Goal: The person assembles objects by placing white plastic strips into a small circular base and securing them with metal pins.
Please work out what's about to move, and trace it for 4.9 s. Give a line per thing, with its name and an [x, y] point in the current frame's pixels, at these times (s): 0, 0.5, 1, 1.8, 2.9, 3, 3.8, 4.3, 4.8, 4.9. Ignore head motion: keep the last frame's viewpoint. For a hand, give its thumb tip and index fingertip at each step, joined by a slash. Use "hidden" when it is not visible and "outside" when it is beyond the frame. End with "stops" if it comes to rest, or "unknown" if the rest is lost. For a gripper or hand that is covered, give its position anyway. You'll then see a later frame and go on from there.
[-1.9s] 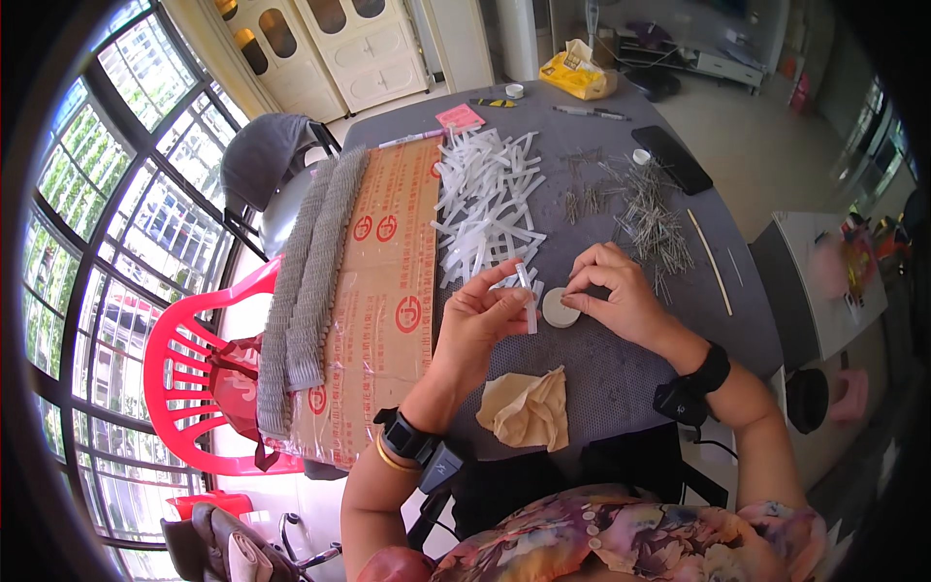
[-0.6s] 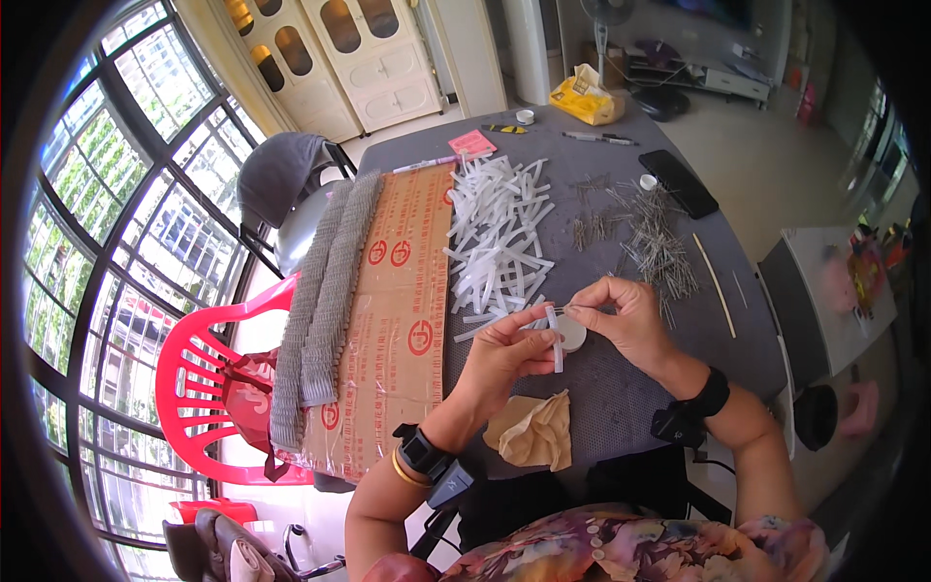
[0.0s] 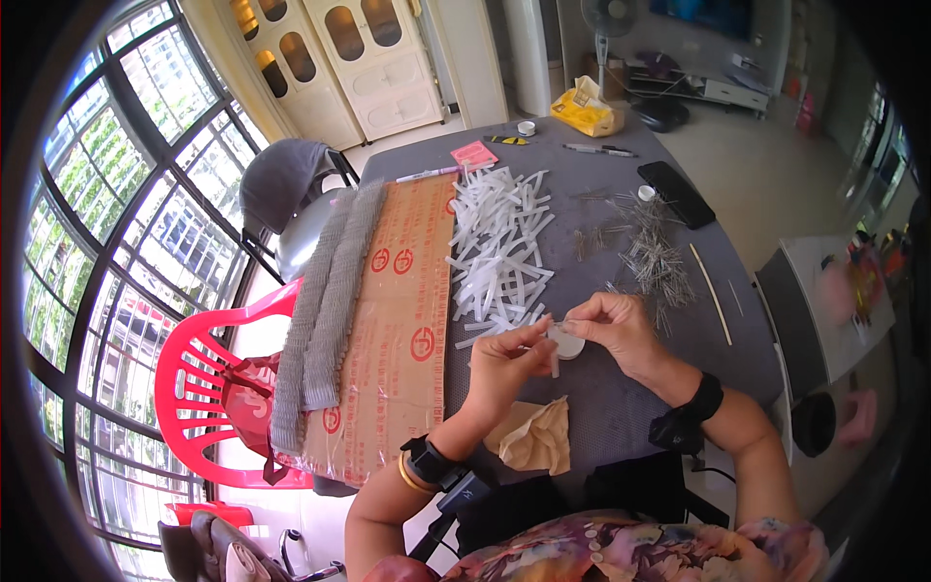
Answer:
white plastic strip: [553, 346] [538, 333] [533, 334] [531, 329] [555, 340] [554, 340] [542, 333] stops
thin metal pin: [560, 323] [553, 300] [549, 305] [545, 299] hidden hidden hidden hidden hidden hidden
thin metal pin: hidden hidden hidden [592, 296] [564, 314] [565, 313] [558, 307] hidden hidden hidden
left hand: [551, 340]/[551, 317] [529, 323]/[527, 300] [527, 325]/[526, 301] [525, 321]/[524, 296] [544, 332]/[545, 310] [545, 332]/[546, 310] [535, 327]/[533, 301] stops
right hand: [573, 319]/[572, 318] [627, 306]/[634, 294] [630, 293]/[629, 289] [596, 288]/[601, 284] [578, 312]/[580, 311] [577, 312]/[580, 310] [615, 294]/[613, 260] [600, 293]/[602, 291] [598, 320]/[597, 311] [606, 304]/[606, 295]

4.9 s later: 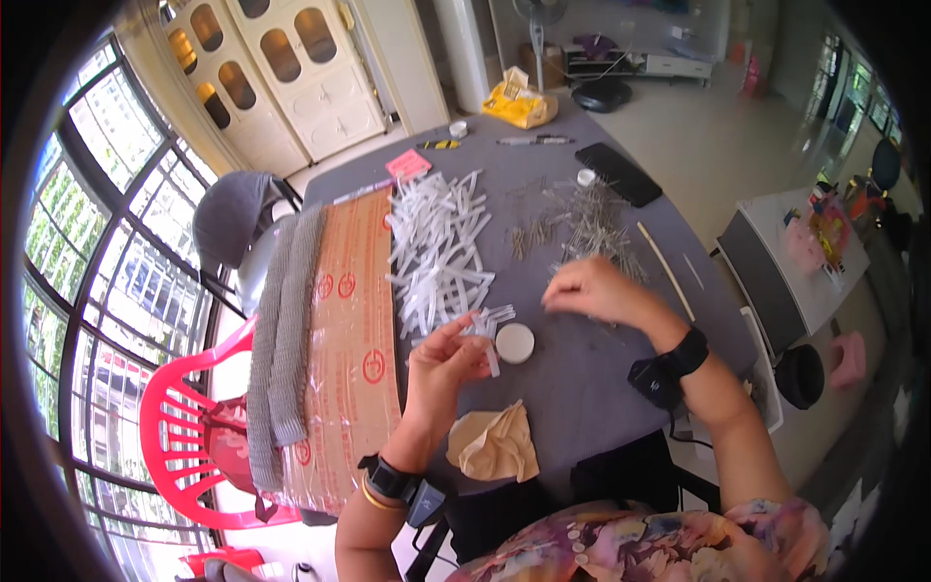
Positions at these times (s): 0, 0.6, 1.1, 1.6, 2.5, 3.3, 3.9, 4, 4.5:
white plastic strip: [490, 343] [485, 341] [487, 339] [501, 342] [487, 338] [478, 343] [475, 345] [470, 350] [470, 332]
thin metal pin: [544, 306] [514, 345] [524, 323] [509, 322] hidden hidden hidden hidden hidden
thin metal pin: hidden hidden hidden hidden hidden hidden [538, 298] [531, 308] [512, 340]
left hand: [479, 337]/[476, 312] [476, 335]/[473, 309] [476, 334]/[471, 308] [489, 341]/[487, 315] [476, 334]/[470, 307] [468, 337]/[462, 312] [462, 338]/[456, 313] [458, 342]/[451, 317] [463, 332]/[457, 302]
right hand: [556, 302]/[554, 292] [525, 339]/[525, 331] [525, 317]/[527, 315] [521, 321]/[524, 317] [586, 312]/[591, 292] [557, 290]/[552, 286] [547, 304]/[553, 295] [541, 315]/[546, 307] [520, 331]/[526, 322]

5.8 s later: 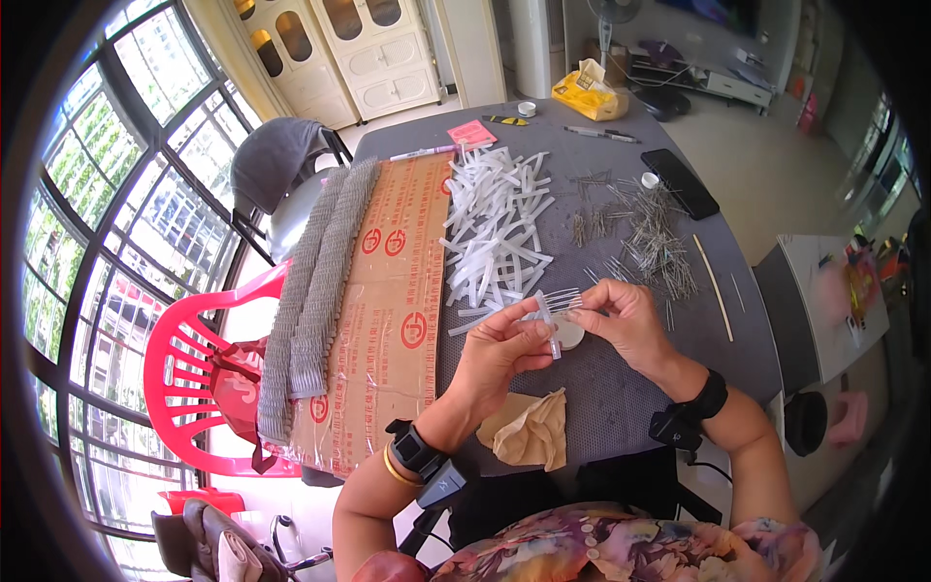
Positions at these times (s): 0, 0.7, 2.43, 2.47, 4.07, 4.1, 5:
white plastic strip: [550, 324] [536, 317] [528, 310] [527, 310] [528, 313] [527, 310] [517, 326]
thin metal pin: hidden [610, 266] [566, 330] [567, 328] hidden hidden hidden
left hand: [540, 325]/[540, 300] [529, 317]/[525, 291] [524, 314]/[518, 283] [524, 313]/[518, 284] [523, 313]/[518, 291] [521, 310]/[515, 288] [509, 314]/[499, 291]
right hand: [576, 311]/[579, 309] [614, 276]/[620, 260] [574, 326]/[581, 319] [574, 324]/[582, 316] [638, 329]/[633, 283] [647, 339]/[640, 297] [603, 318]/[602, 311]

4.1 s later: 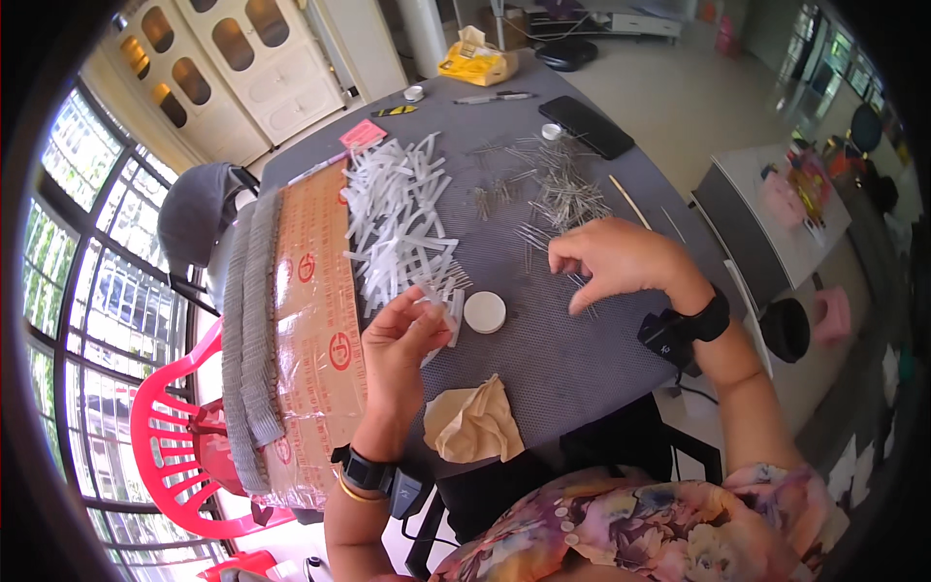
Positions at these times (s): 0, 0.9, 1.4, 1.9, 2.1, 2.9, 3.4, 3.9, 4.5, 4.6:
white plastic strip: [442, 307] [437, 325] [436, 304] [445, 304] [447, 305] [463, 311] [450, 311] [441, 316] [437, 317] [436, 307]
left hand: [435, 308]/[426, 287] [424, 316]/[412, 294] [432, 313]/[424, 285] [440, 313]/[435, 292] [442, 313]/[439, 292] [458, 320]/[453, 297] [451, 318]/[444, 296] [439, 325]/[431, 305] [434, 318]/[423, 294] [432, 313]/[420, 288]
right hand: [581, 304]/[563, 261] [528, 293]/[525, 286] [494, 301]/[496, 291] [498, 307]/[502, 298] [498, 287]/[503, 283] [496, 299]/[500, 296] [528, 256]/[522, 228] [550, 229]/[551, 224] [534, 218]/[531, 222] [536, 215]/[532, 220]

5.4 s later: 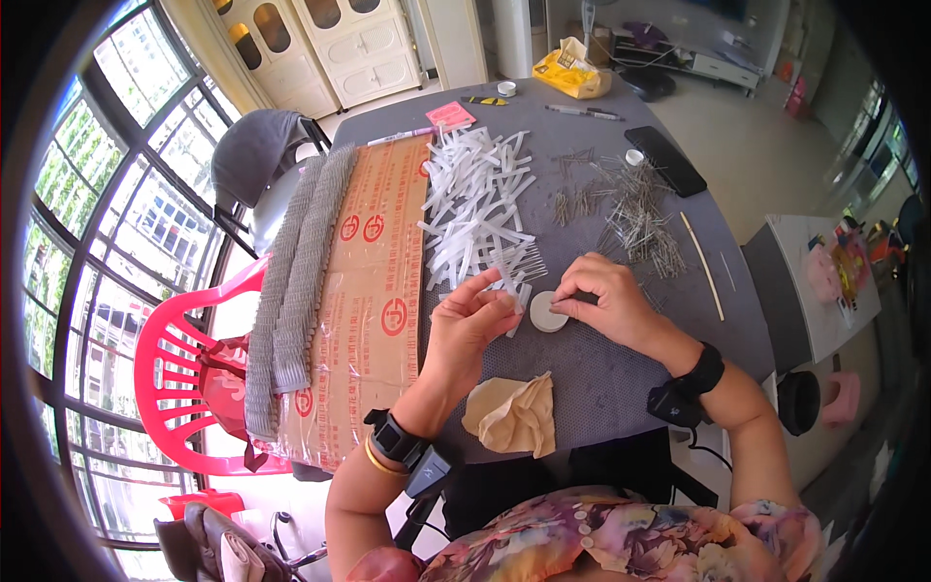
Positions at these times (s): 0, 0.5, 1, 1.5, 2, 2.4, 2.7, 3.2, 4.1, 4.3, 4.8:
white plastic strip: [508, 284] [517, 286] [518, 287] [525, 294] [526, 298] [517, 291] [519, 283] [501, 287] [486, 286] [486, 283] [503, 284]
left hand: [506, 297]/[501, 270] [514, 300]/[513, 282] [514, 300]/[513, 283] [523, 305]/[521, 287] [523, 309]/[522, 291] [517, 302]/[512, 288] [514, 299]/[511, 284] [499, 300]/[493, 283] [484, 302]/[476, 281] [490, 296]/[482, 274] [502, 295]/[497, 273]
right hand: [559, 302]/[565, 293] [560, 300]/[566, 293] [559, 305]/[565, 298] [564, 294]/[564, 292] [561, 299]/[564, 295] [587, 265]/[584, 235] [598, 272]/[607, 260] [606, 268]/[608, 266] [565, 287]/[563, 271] [580, 273]/[579, 265] [556, 308]/[566, 299]

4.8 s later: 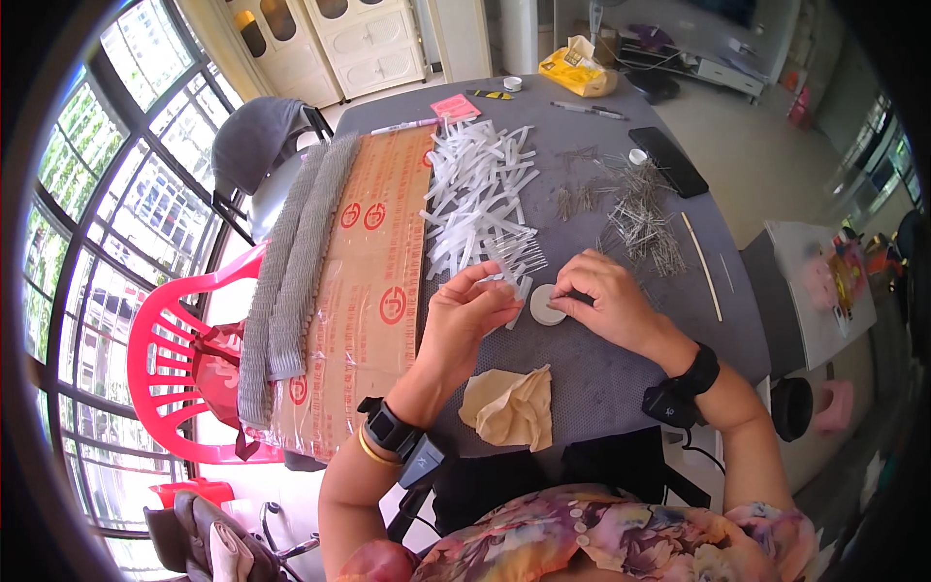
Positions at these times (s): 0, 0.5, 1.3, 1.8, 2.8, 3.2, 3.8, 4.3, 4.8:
white plastic strip: [505, 274] [511, 273] [514, 276] [525, 279] [527, 288] [511, 267] [492, 277] [502, 259] [505, 274]
thin metal pin: [547, 304] [562, 293] [562, 293] [550, 287] hidden hidden hidden hidden hidden
thin metal pin: hidden hidden hidden hidden hidden hidden hidden [585, 255] [547, 304]
left hand: [503, 285]/[499, 263] [511, 287]/[508, 267] [515, 289]/[512, 271] [526, 296]/[524, 277] [527, 299]/[524, 283] [510, 287]/[505, 268] [497, 288]/[489, 275] [504, 283]/[498, 264] [507, 288]/[502, 272]
right hand: [556, 299]/[567, 291] [566, 282]/[571, 279] [567, 277]/[570, 277] [564, 288]/[567, 286] [565, 293]/[567, 279] [600, 257]/[599, 243] [600, 229]/[604, 225] [591, 252]/[593, 249] [555, 301]/[562, 293]

